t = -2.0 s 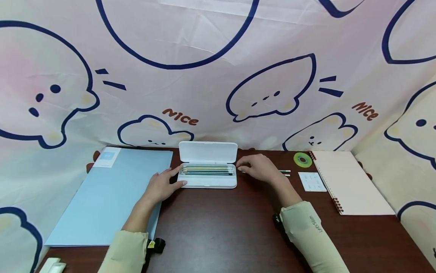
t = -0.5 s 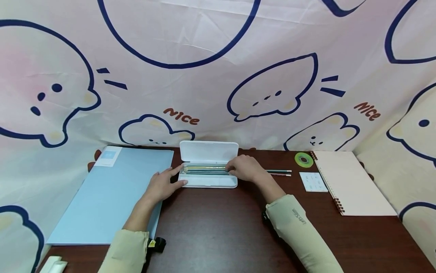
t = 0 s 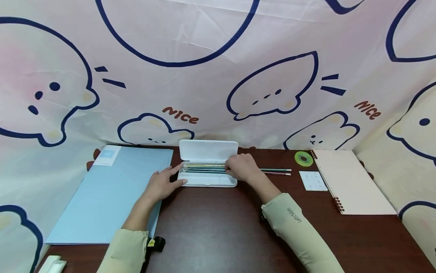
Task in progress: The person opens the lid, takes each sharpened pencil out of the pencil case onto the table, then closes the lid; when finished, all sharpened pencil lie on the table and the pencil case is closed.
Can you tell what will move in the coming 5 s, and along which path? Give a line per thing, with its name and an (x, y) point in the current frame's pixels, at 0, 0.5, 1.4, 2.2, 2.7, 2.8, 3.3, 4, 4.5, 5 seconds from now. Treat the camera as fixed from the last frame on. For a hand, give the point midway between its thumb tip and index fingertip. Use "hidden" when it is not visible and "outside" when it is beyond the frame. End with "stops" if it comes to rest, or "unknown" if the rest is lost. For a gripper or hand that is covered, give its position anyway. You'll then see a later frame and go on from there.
light blue pencil: (207, 170) (207, 168) (215, 166) (233, 161) (254, 171) (259, 172) (265, 172) (265, 176) (266, 173) (267, 173)
right hand: (224, 172) (225, 171) (227, 165) (250, 165) (268, 171) (273, 172) (281, 174) (282, 176) (284, 174) (283, 172)

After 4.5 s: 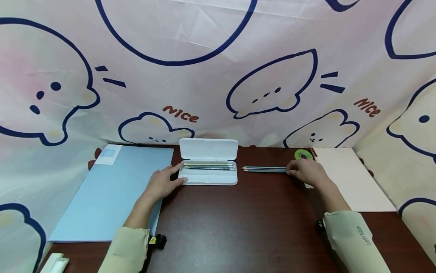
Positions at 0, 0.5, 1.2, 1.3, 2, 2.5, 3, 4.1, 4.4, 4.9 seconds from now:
yellow pencil: hidden hidden (208, 166) (208, 166) (208, 166) (207, 166) (207, 165) (223, 157) (236, 157) (260, 161)
right hand: (284, 172) (283, 170) (265, 162) (261, 161) (227, 163) (221, 169) (223, 171) (234, 161) (248, 161) (270, 164)

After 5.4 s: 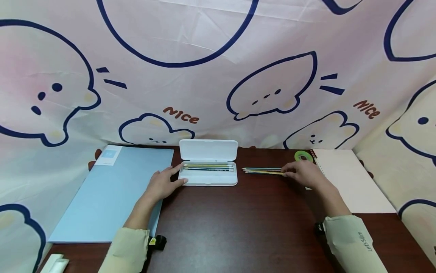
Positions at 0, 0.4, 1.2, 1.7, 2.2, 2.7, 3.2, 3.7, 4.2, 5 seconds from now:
dark blue pencil: (208, 170) (208, 170) (208, 170) (208, 170) (208, 170) (208, 170) (207, 170) (208, 169) (207, 167) (224, 169)
right hand: (279, 173) (279, 175) (268, 170) (244, 164) (224, 165) (220, 168) (222, 169) (224, 171) (225, 170) (239, 164)

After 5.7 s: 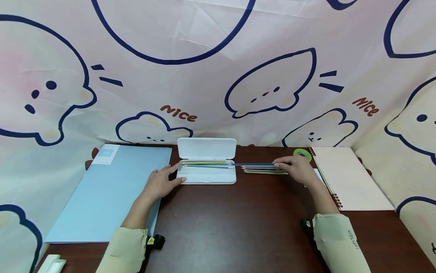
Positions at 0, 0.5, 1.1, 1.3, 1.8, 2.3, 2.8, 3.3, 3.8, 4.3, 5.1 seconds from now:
dark blue pencil: (253, 165) (267, 171) (266, 173) (267, 174) (266, 176) (275, 179) stops
light blue pencil: (207, 166) (207, 166) (207, 166) (207, 166) (207, 166) (207, 166) (207, 166) (207, 168) (206, 168) (219, 160) (258, 162)
right hand: (269, 164) (284, 170) (284, 174) (284, 174) (281, 173) (256, 163) (229, 162) (221, 167) (223, 169) (236, 163) (272, 164)

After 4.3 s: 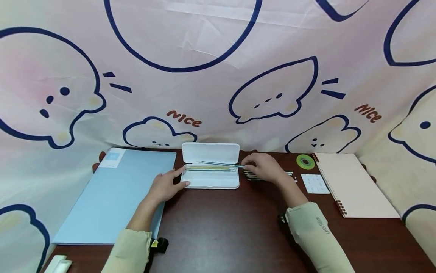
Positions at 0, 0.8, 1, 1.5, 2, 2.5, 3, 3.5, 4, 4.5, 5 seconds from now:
light blue pencil: (223, 164) (261, 166) (263, 167) (265, 170) (268, 169) stops
teal pencil: (209, 170) (209, 170) (209, 170) (209, 170) (209, 170) (209, 170) (209, 170) (209, 170) (210, 172) (211, 173) (225, 164)
right hand: (239, 167) (275, 169) (279, 171) (280, 171) (282, 169) (263, 164) (233, 166) (225, 169) (226, 173) (226, 172) (242, 164)

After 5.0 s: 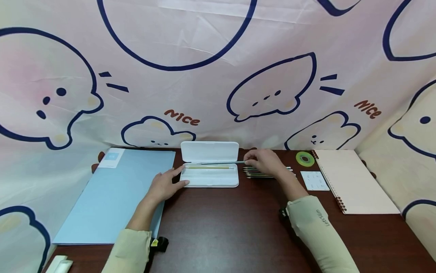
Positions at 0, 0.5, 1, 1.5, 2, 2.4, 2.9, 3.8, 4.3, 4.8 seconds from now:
teal pencil: (223, 163) (246, 163) (265, 168) stops
yellow pencil: (209, 168) (209, 168) (209, 168) (209, 168) (209, 168) (209, 168) (209, 168) (208, 169) (211, 170) (238, 157)
right hand: (241, 163) (263, 164) (283, 171) (285, 172) (276, 168) (248, 162) (227, 164) (222, 170) (224, 170) (249, 163)

